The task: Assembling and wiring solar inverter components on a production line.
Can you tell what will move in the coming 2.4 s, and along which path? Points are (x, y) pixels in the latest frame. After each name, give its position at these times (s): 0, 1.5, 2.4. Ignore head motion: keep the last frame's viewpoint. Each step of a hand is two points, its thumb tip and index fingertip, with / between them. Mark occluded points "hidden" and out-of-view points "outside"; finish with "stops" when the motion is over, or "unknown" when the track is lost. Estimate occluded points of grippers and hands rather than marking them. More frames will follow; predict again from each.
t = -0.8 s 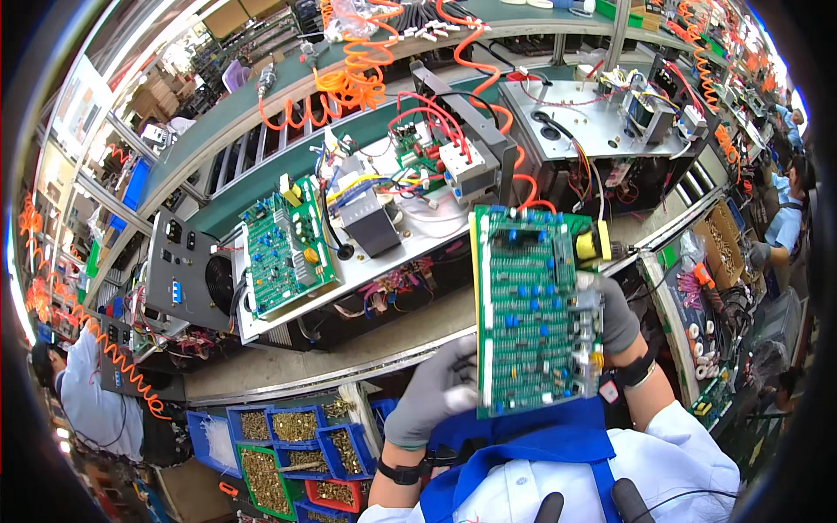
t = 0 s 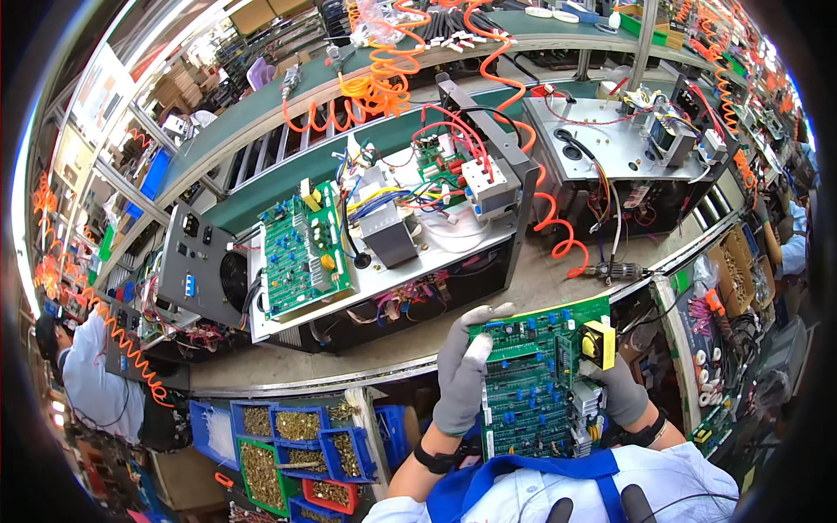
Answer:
green circuit board with yellow transformer: (541, 386) (575, 315) (595, 336)
left hand: (483, 342)/(491, 310) (489, 369)/(518, 388) (519, 389)/(527, 395)
right hand: (574, 369)/(566, 343) (625, 292)/(610, 276) (639, 332)/(630, 311)

